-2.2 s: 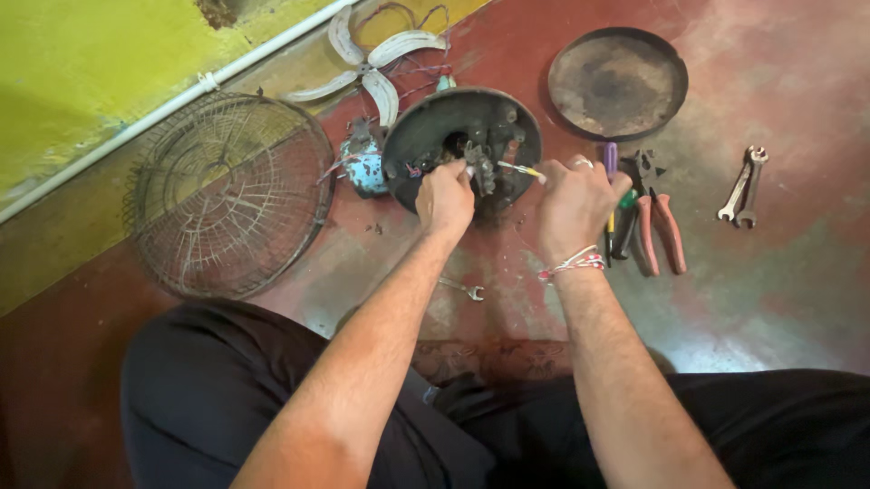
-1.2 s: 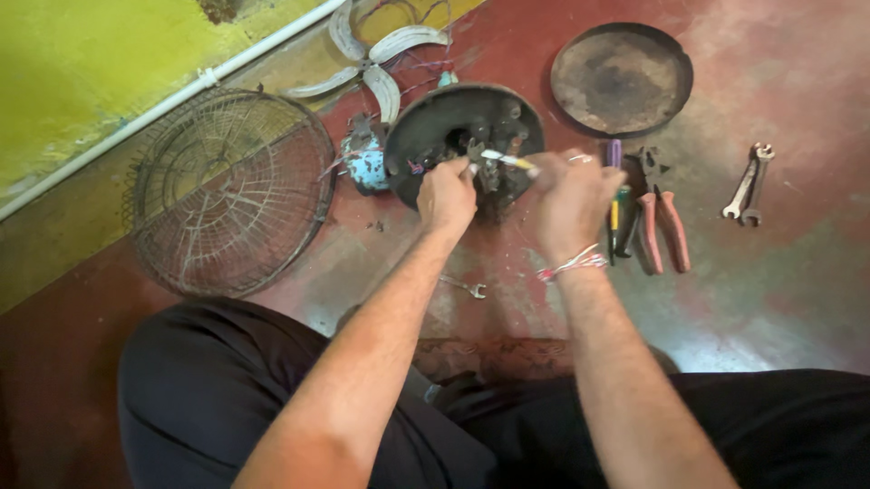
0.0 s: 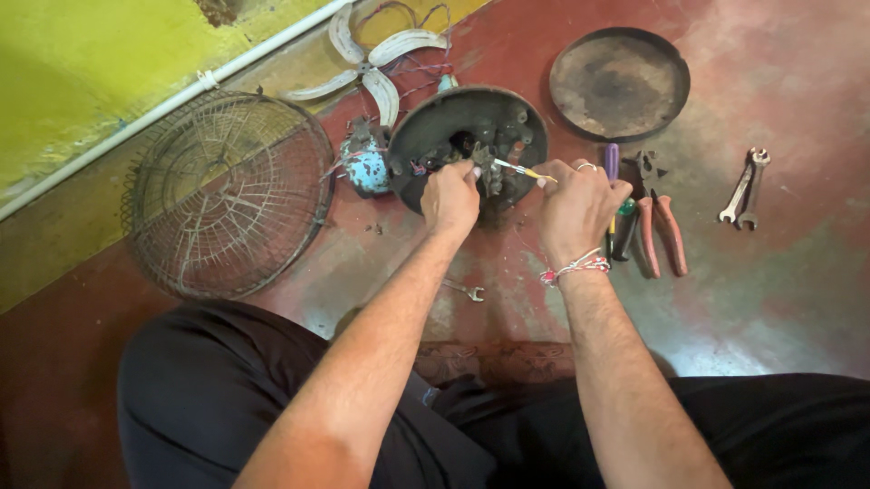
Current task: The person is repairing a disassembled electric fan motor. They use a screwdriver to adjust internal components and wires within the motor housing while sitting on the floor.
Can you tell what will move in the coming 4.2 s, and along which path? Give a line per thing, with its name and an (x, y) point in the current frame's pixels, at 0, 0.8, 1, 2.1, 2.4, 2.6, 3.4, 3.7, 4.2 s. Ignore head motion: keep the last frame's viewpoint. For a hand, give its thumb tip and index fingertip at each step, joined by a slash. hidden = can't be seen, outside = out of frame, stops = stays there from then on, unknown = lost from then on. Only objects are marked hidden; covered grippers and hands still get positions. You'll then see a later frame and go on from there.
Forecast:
green-handled screwdriver with yellow sleeve: (552, 181) (547, 202) (548, 185) (550, 164) (541, 184) (535, 191) (526, 198) (526, 223) (524, 206)
right hand: (549, 180)/(540, 174) (545, 192)/(537, 189) (548, 189)/(539, 176) (545, 163)/(529, 156) (536, 177)/(531, 172) (532, 197)/(529, 185) (521, 198)/(521, 192) (521, 215)/(522, 215) (517, 204)/(518, 195)

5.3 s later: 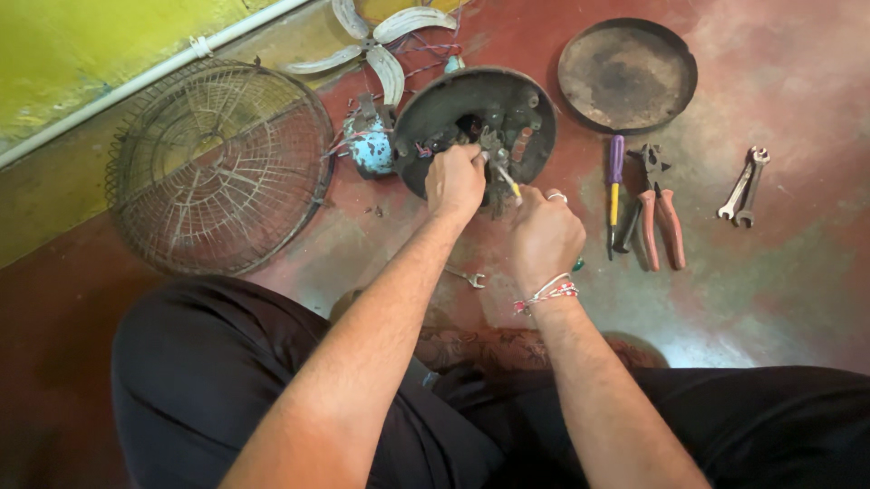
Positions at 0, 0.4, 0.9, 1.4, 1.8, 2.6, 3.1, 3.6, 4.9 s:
green-handled screwdriver with yellow sleeve: (526, 205) (527, 201) (526, 205) (522, 228) (510, 218) (506, 212) stops
right hand: (522, 199)/(520, 189) (522, 202)/(527, 191) (519, 205)/(524, 202) (521, 222)/(523, 218) (506, 213)/(510, 213) (507, 205)/(510, 205) (508, 207)/(510, 204) (509, 212)/(512, 212) (504, 208)/(506, 209)

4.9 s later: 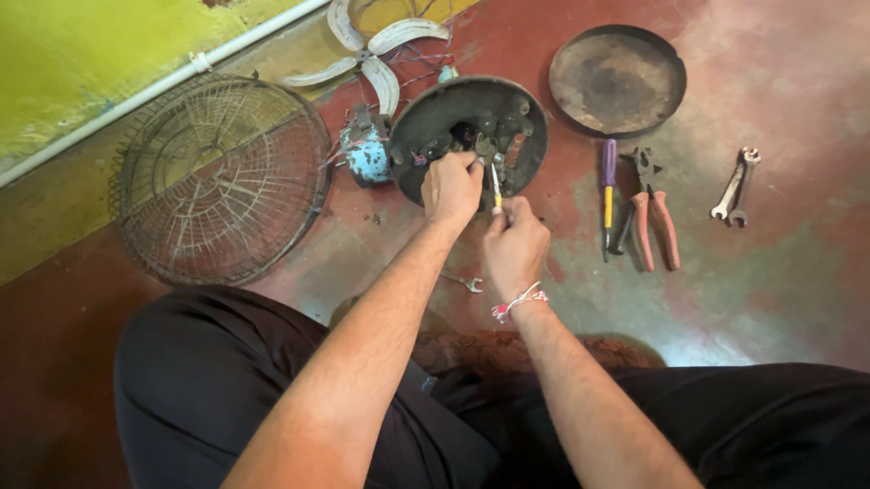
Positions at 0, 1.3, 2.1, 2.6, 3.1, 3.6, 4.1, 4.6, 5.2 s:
green-handled screwdriver with yellow sleeve: (499, 215) (535, 213) (534, 194) (538, 196) (540, 199) (536, 203) (536, 214) (543, 189) (513, 200)
right hand: (500, 210)/(503, 211) (526, 206)/(529, 202) (525, 190)/(526, 184) (528, 191)/(524, 183) (527, 202)/(534, 197) (528, 200)/(527, 187) (533, 210)/(529, 198) (533, 189)/(536, 178) (508, 196)/(504, 190)

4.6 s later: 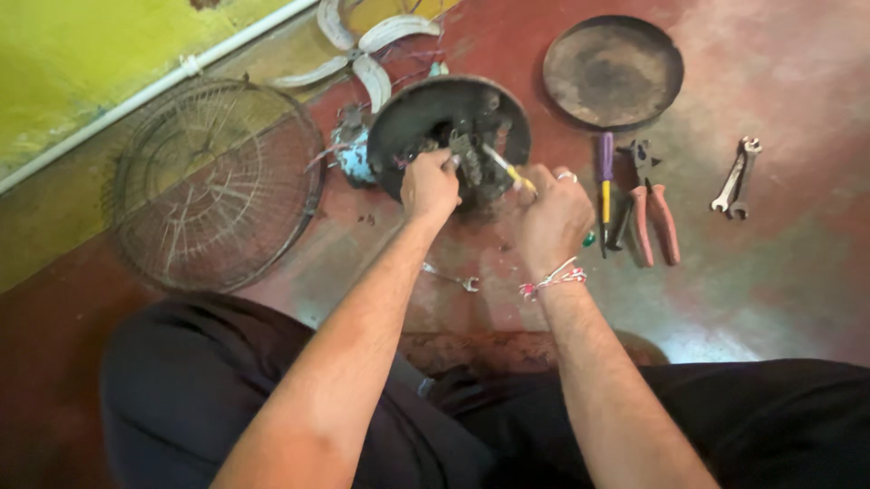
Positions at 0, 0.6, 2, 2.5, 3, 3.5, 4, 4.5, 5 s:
green-handled screwdriver with yellow sleeve: (531, 189) (501, 201) (503, 197) (505, 199) (506, 217) (502, 225) (499, 232) (496, 243) (517, 199)
left hand: (453, 158)/(458, 160) (456, 156)/(458, 157) (458, 157)/(462, 164) (461, 157)/(466, 158) (465, 160)/(464, 170) stops
right hand: (521, 190)/(525, 178) (496, 197)/(492, 191) (498, 195)/(495, 182) (498, 189)/(501, 195) (494, 220)/(497, 205) (499, 223)/(495, 216) (492, 225)/(493, 212) (485, 241)/(494, 239) (513, 194)/(514, 182)

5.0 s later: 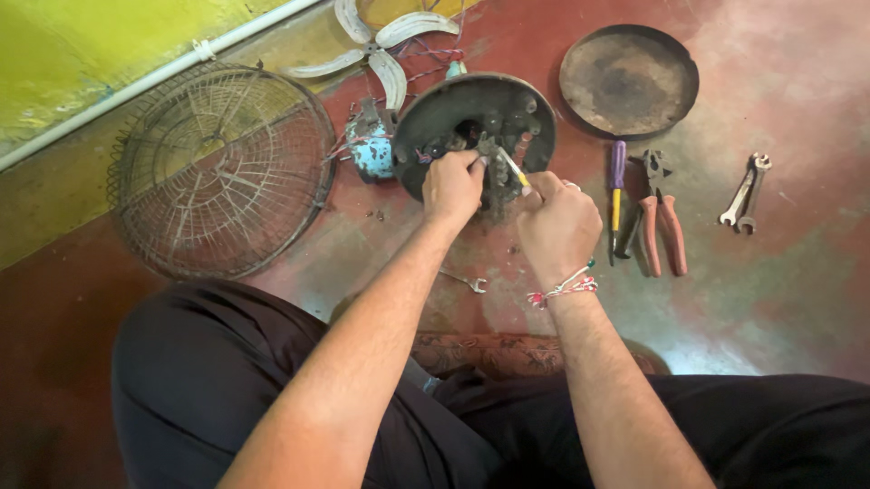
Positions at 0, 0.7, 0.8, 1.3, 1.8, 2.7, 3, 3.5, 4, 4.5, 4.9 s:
green-handled screwdriver with yellow sleeve: (534, 198) (522, 220) (525, 198) (521, 213) (515, 228) (544, 211) (551, 192) (551, 189) (564, 153) (558, 178) (543, 201)
right hand: (532, 194)/(532, 181) (518, 207)/(519, 201) (521, 194)/(527, 196) (518, 203)/(521, 201) (514, 219)/(514, 211) (534, 204)/(538, 196) (537, 186)/(536, 178) (540, 185)/(537, 177) (553, 157)/(533, 154) (550, 171)/(543, 160) (538, 194)/(540, 191)

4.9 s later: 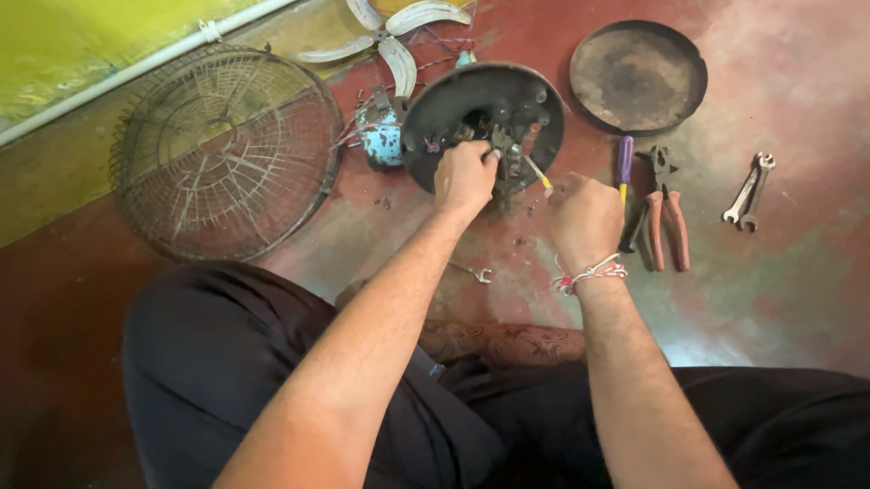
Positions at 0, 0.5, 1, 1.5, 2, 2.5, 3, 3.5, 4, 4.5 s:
green-handled screwdriver with yellow sleeve: (556, 196) (547, 191) (538, 197) (535, 197) (540, 197) (565, 184) (559, 191) (566, 199) (551, 195) (551, 197)
right hand: (552, 189)/(553, 186) (545, 185)/(549, 180) (539, 187)/(538, 187) (536, 185)/(536, 183) (540, 195)/(532, 192) (561, 179)/(551, 171) (553, 189)/(549, 187) (561, 190)/(565, 198) (539, 188)/(541, 184) (546, 186)/(542, 183)

